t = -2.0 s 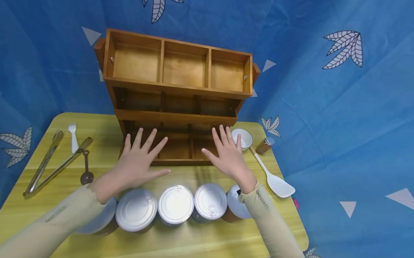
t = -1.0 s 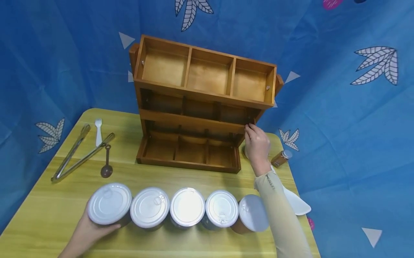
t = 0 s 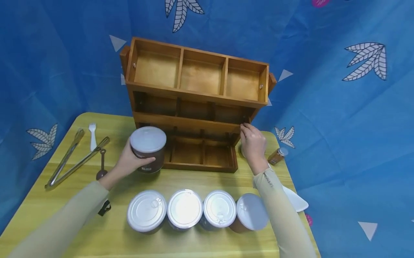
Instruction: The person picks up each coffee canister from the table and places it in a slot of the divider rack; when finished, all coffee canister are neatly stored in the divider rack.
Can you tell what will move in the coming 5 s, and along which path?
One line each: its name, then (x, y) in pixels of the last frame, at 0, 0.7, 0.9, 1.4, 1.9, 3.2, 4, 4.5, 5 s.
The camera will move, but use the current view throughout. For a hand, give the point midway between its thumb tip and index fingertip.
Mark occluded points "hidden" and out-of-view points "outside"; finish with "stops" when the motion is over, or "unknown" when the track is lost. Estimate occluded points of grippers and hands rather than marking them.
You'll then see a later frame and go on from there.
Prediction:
dark brown coffee canister: (149, 148) (158, 141) stops
maroon patterned coffee canister: (147, 212) (147, 212) (147, 212) (147, 212) (147, 212) (175, 156) (190, 144) stops
left hand: (149, 144) (158, 137) (159, 139) (146, 155) (134, 215) (174, 158) (189, 144) stops

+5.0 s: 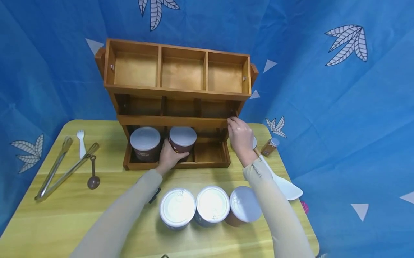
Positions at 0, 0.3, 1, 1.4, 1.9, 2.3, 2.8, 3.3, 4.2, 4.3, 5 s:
blue coffee canister: (177, 209) (177, 209) (176, 208) (176, 206) (181, 177) (204, 156) (213, 145) (215, 143) (204, 152) stops
left hand: (180, 144) (176, 148) (171, 208) (176, 205) (182, 176) (202, 154) (211, 144) (214, 142) (184, 156) (154, 137) (132, 114)

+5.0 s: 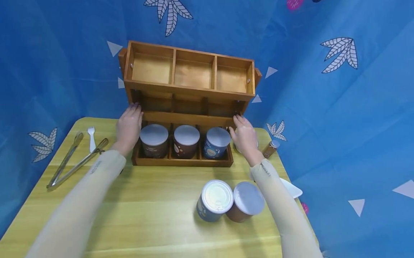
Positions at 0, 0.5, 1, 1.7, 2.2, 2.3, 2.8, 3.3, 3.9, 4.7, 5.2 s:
reddish brown coffee canister: (246, 201) (246, 201) (246, 200) (257, 185) (231, 115) (218, 98) (166, 47) (145, 51) (145, 57) stops
right hand: (234, 123) (266, 193) (244, 203) (256, 187) (229, 119) (216, 102) (168, 51) (150, 58) (153, 63) (233, 181) (224, 201)

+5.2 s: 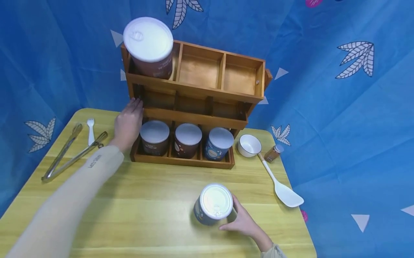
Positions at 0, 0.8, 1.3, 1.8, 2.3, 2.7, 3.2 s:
blue coffee canister: (213, 204) (212, 204) (210, 196) (211, 166) (221, 97) (225, 54) (206, 52)
right hand: (225, 207) (213, 206) (211, 197) (212, 167) (218, 100) (221, 58) (206, 56)

